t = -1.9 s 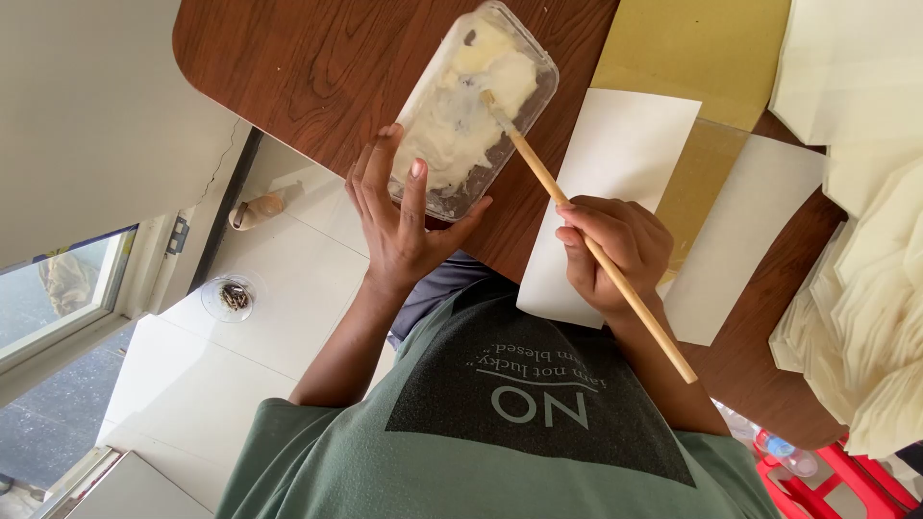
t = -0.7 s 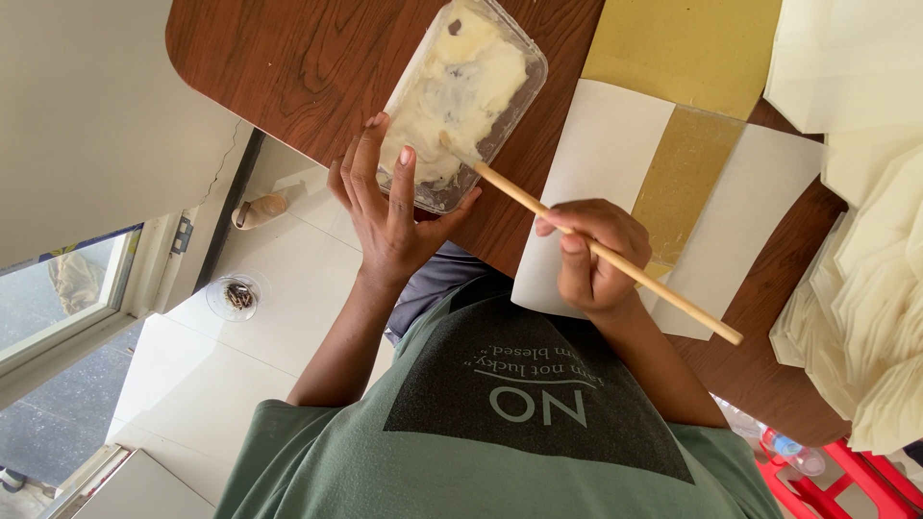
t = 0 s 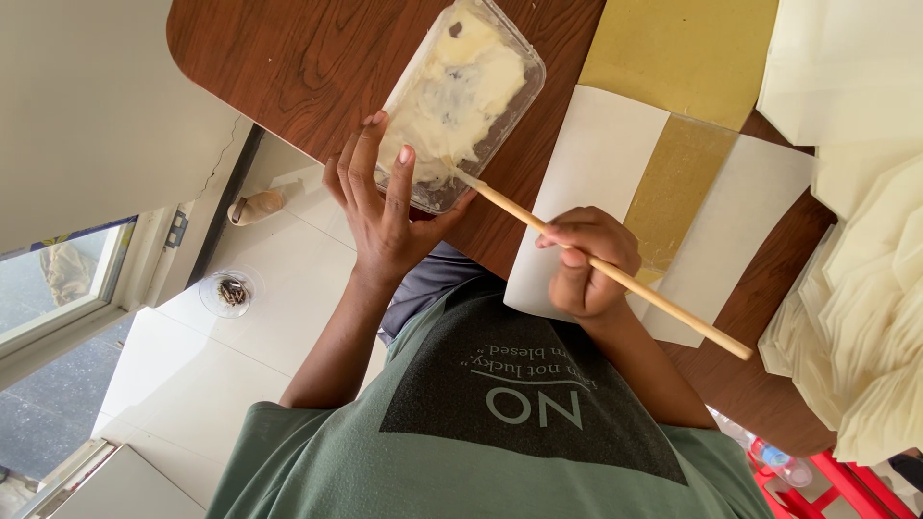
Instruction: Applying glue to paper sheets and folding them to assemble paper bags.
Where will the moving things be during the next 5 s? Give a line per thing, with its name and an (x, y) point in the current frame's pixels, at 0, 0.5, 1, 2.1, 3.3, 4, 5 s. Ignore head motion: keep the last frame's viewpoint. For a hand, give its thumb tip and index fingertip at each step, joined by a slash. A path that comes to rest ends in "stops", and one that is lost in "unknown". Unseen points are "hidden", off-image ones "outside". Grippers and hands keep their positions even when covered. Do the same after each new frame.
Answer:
long wooden glue brush: (597, 261) (612, 246) (715, 257) (908, 231) (727, 353) (840, 257) (858, 239)
left hand: (473, 178)/(412, 147) (476, 180)/(414, 144) (479, 183)/(389, 111) (600, 267)/(625, 189) (604, 280)/(624, 174) (604, 262)/(625, 174) (608, 267)/(632, 167)
right hand: (570, 258)/(547, 235) (612, 259)/(595, 224) (737, 272)/(725, 242) (915, 229)/(861, 206) (695, 325)/(698, 291) (762, 230)/(740, 220) (785, 217)/(756, 207)

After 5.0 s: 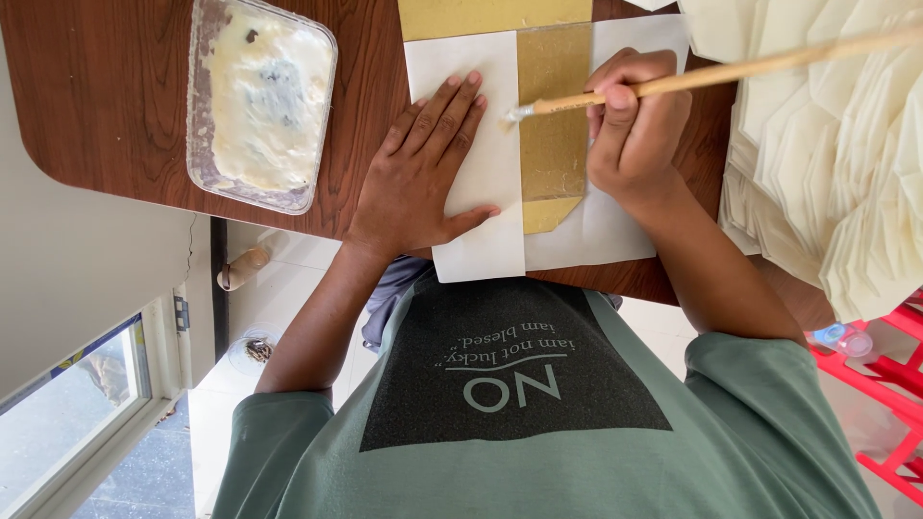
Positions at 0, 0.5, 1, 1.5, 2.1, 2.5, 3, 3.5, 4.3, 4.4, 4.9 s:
long wooden glue brush: (707, 76) (607, 170) (689, 165) (659, 53) (689, 103) (692, 91) (626, 214) (689, 83) (630, 83) (683, 82) (690, 150)
left hand: (506, 205)/(482, 96) (506, 208)/(483, 96) (505, 209)/(482, 97) (487, 153)/(483, 99) (497, 161)/(476, 72) (498, 164)/(475, 73) (516, 212)/(476, 75) (518, 217)/(477, 72) (520, 229)/(477, 72) stops
right hand: (620, 84)/(603, 86) (573, 135)/(575, 127) (612, 156)/(588, 147) (642, 50)/(616, 68) (629, 76)/(609, 65) (626, 67)/(611, 64) (575, 185)/(568, 166) (633, 83)/(610, 87) (626, 73)/(603, 92) (635, 90)/(609, 91) (626, 146)/(611, 154)

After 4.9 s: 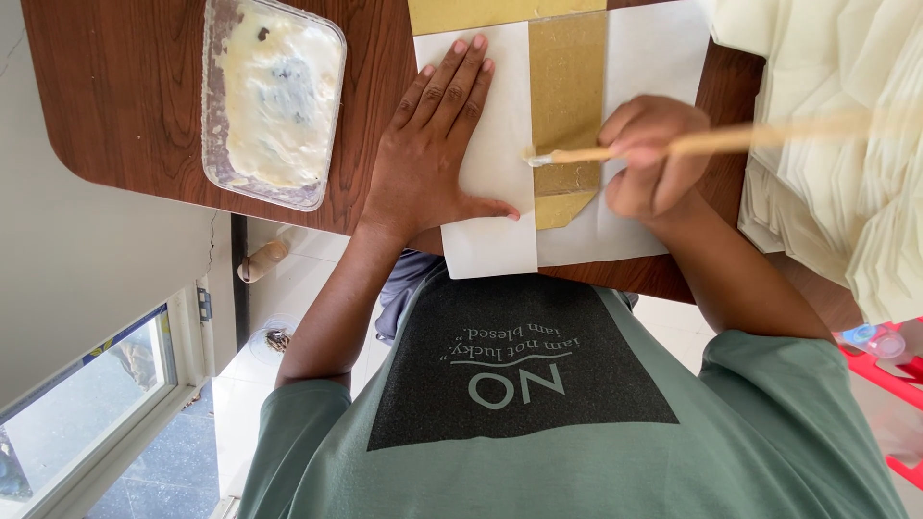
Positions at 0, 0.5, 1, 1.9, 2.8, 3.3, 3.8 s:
long wooden glue brush: (710, 141) (701, 95) (716, 193) (630, 63) (693, 138) (621, 246) (635, 221)
right hand: (642, 138)/(626, 147) (638, 75)/(620, 62) (620, 193)/(601, 182) (627, 62)/(610, 65) (628, 150)/(599, 157) (577, 215)/(575, 200) (586, 174)/(579, 181)

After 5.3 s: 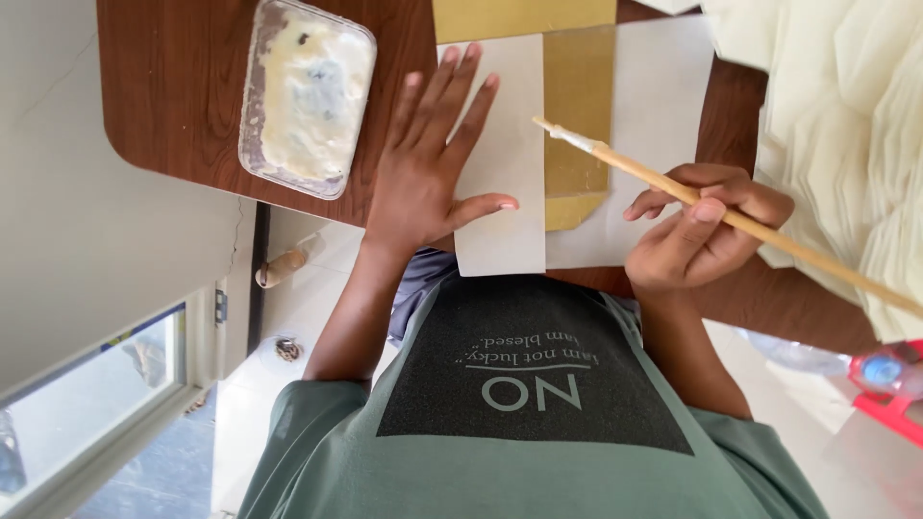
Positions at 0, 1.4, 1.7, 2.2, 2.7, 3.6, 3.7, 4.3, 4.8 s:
long wooden glue brush: (728, 216) (441, 161) (441, 166) (443, 161) (423, 161) (515, 80) (547, 66) (713, 198) (652, 311)
clear plastic glue tub: (307, 98) (292, 118) (295, 116) (299, 116) (306, 114) (300, 110) (305, 112) (305, 136) (305, 136)
left hand: (522, 207)/(494, 80) (355, 176)/(263, 195) (357, 174)/(262, 193) (358, 175)/(266, 189) (365, 174)/(274, 185) (369, 170)/(244, 167) (368, 168)/(237, 155) (509, 203)/(493, 145) (530, 218)/(506, 137)
right hand: (716, 198)/(710, 191) (401, 149)/(400, 144) (398, 161)/(403, 159) (406, 154)/(410, 146) (386, 155)/(388, 146) (494, 82)/(490, 85) (548, 53)/(537, 61) (705, 192)/(676, 185) (608, 280)/(606, 261)

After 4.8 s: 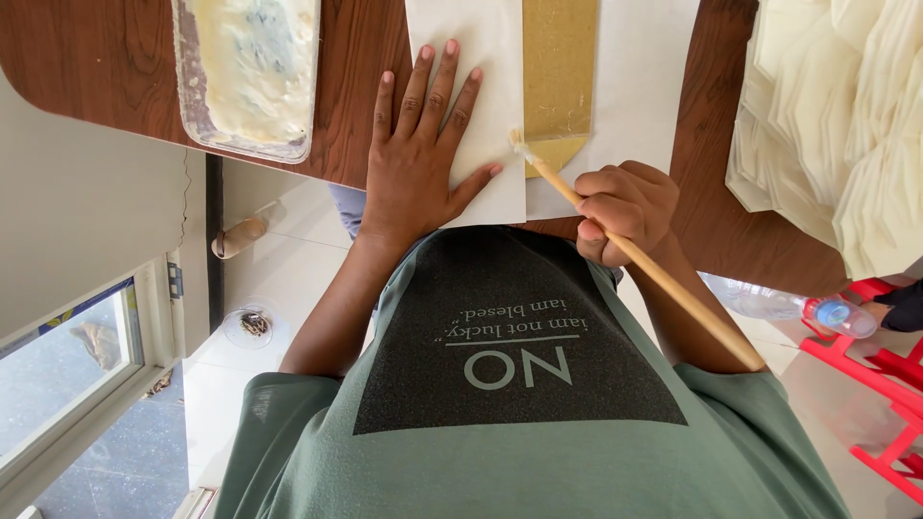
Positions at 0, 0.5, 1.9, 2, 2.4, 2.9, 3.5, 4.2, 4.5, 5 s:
long wooden glue brush: (637, 254) (680, 128) (692, 113) (653, 193) (682, 250) (689, 219) (643, 253) (651, 247) (673, 155) (659, 253)
right hand: (592, 224)/(590, 205) (607, 110)/(592, 107) (632, 99)/(617, 103) (619, 167)/(608, 143) (616, 222)/(606, 206) (613, 216)/(594, 199) (597, 220)/(589, 195) (589, 225)/(582, 202) (598, 175)/(581, 176) (607, 224)/(596, 198)

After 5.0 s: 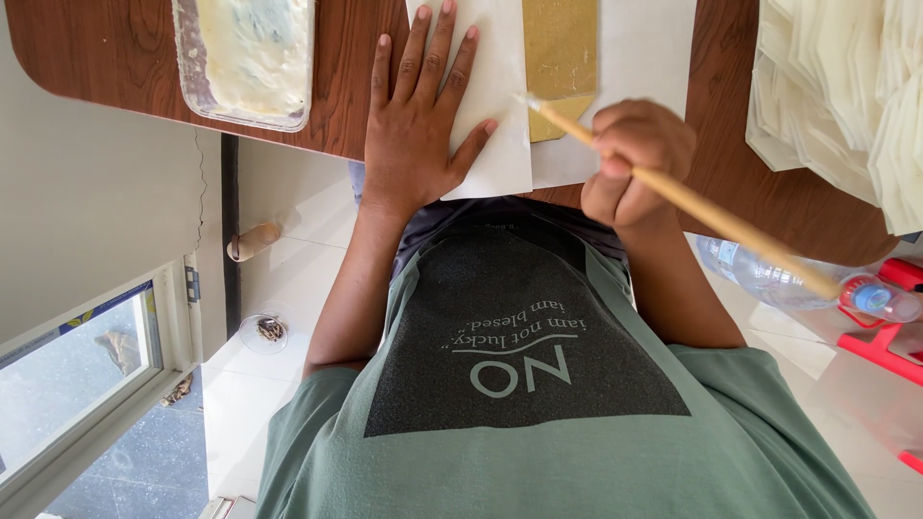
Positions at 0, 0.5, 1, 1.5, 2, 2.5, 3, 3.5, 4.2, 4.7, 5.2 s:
long wooden glue brush: (675, 193) (662, 219) (694, 229) (727, 173) (706, 145) (692, 153) (683, 182) (662, 208) (688, 196) (694, 155) (680, 203)
right hand: (615, 163)/(603, 143) (603, 197)/(586, 171) (628, 203)/(603, 177) (636, 170)/(609, 169) (614, 165)/(595, 173) (597, 154)/(583, 163) (603, 171)/(584, 161) (607, 170)/(589, 151) (601, 185)/(580, 182) (613, 157)/(587, 159) (608, 169)/(590, 162)

